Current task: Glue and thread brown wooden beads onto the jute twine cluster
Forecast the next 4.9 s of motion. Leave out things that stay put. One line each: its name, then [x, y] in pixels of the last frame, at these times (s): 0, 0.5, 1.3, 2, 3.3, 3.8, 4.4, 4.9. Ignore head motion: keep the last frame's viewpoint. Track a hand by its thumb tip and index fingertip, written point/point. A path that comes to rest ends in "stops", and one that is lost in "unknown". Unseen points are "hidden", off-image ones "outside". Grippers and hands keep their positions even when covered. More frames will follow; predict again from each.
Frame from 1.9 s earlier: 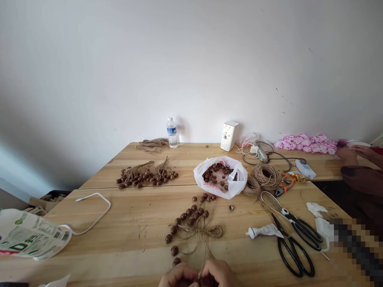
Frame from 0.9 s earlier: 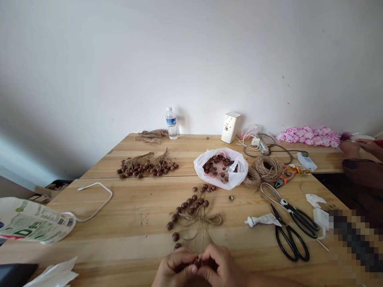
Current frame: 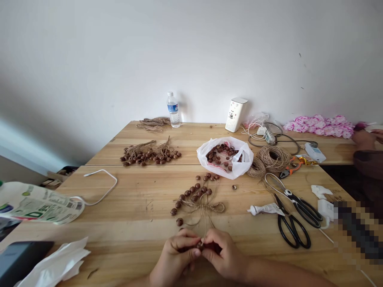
left hand: [202, 251]/[203, 247] [203, 250]/[204, 247] [201, 250]/[201, 244] [197, 249]/[201, 241] [196, 246]/[199, 229] [195, 246]/[199, 229] [196, 248]/[201, 239] [194, 240]/[200, 237]
right hand: [202, 250]/[206, 251] [201, 250]/[208, 254] [202, 247]/[202, 246] [203, 247]/[201, 246] [203, 246]/[200, 238] [202, 249]/[202, 242] [203, 249]/[203, 242] [203, 242]/[199, 243]

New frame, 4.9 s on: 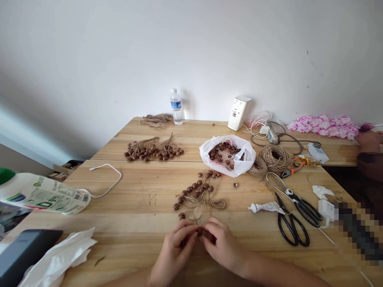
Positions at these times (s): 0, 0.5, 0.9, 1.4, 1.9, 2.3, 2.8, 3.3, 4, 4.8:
left hand: [196, 234]/[201, 232] [168, 194]/[170, 190] [172, 209]/[179, 205] [179, 217]/[185, 216] [178, 216]/[183, 217] [176, 209]/[185, 203] [176, 209]/[176, 217] [177, 219]/[179, 220] [176, 231]/[181, 227] [175, 231]/[180, 225]
right hand: [204, 237]/[200, 237] [193, 234]/[193, 232] [201, 235]/[201, 233] [214, 226]/[210, 231] [215, 228]/[210, 232] stops

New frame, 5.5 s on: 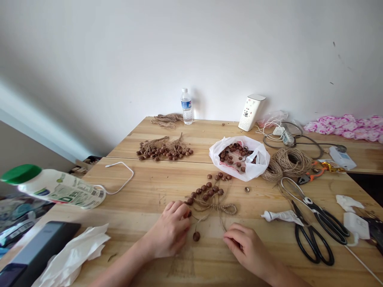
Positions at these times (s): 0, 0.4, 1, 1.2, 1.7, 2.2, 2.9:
left hand: [181, 233]/[186, 233] [182, 216]/[185, 220] [181, 209]/[188, 204] [182, 209]/[186, 207] [183, 212]/[185, 211] [180, 208]/[185, 202] [179, 198]/[183, 194]

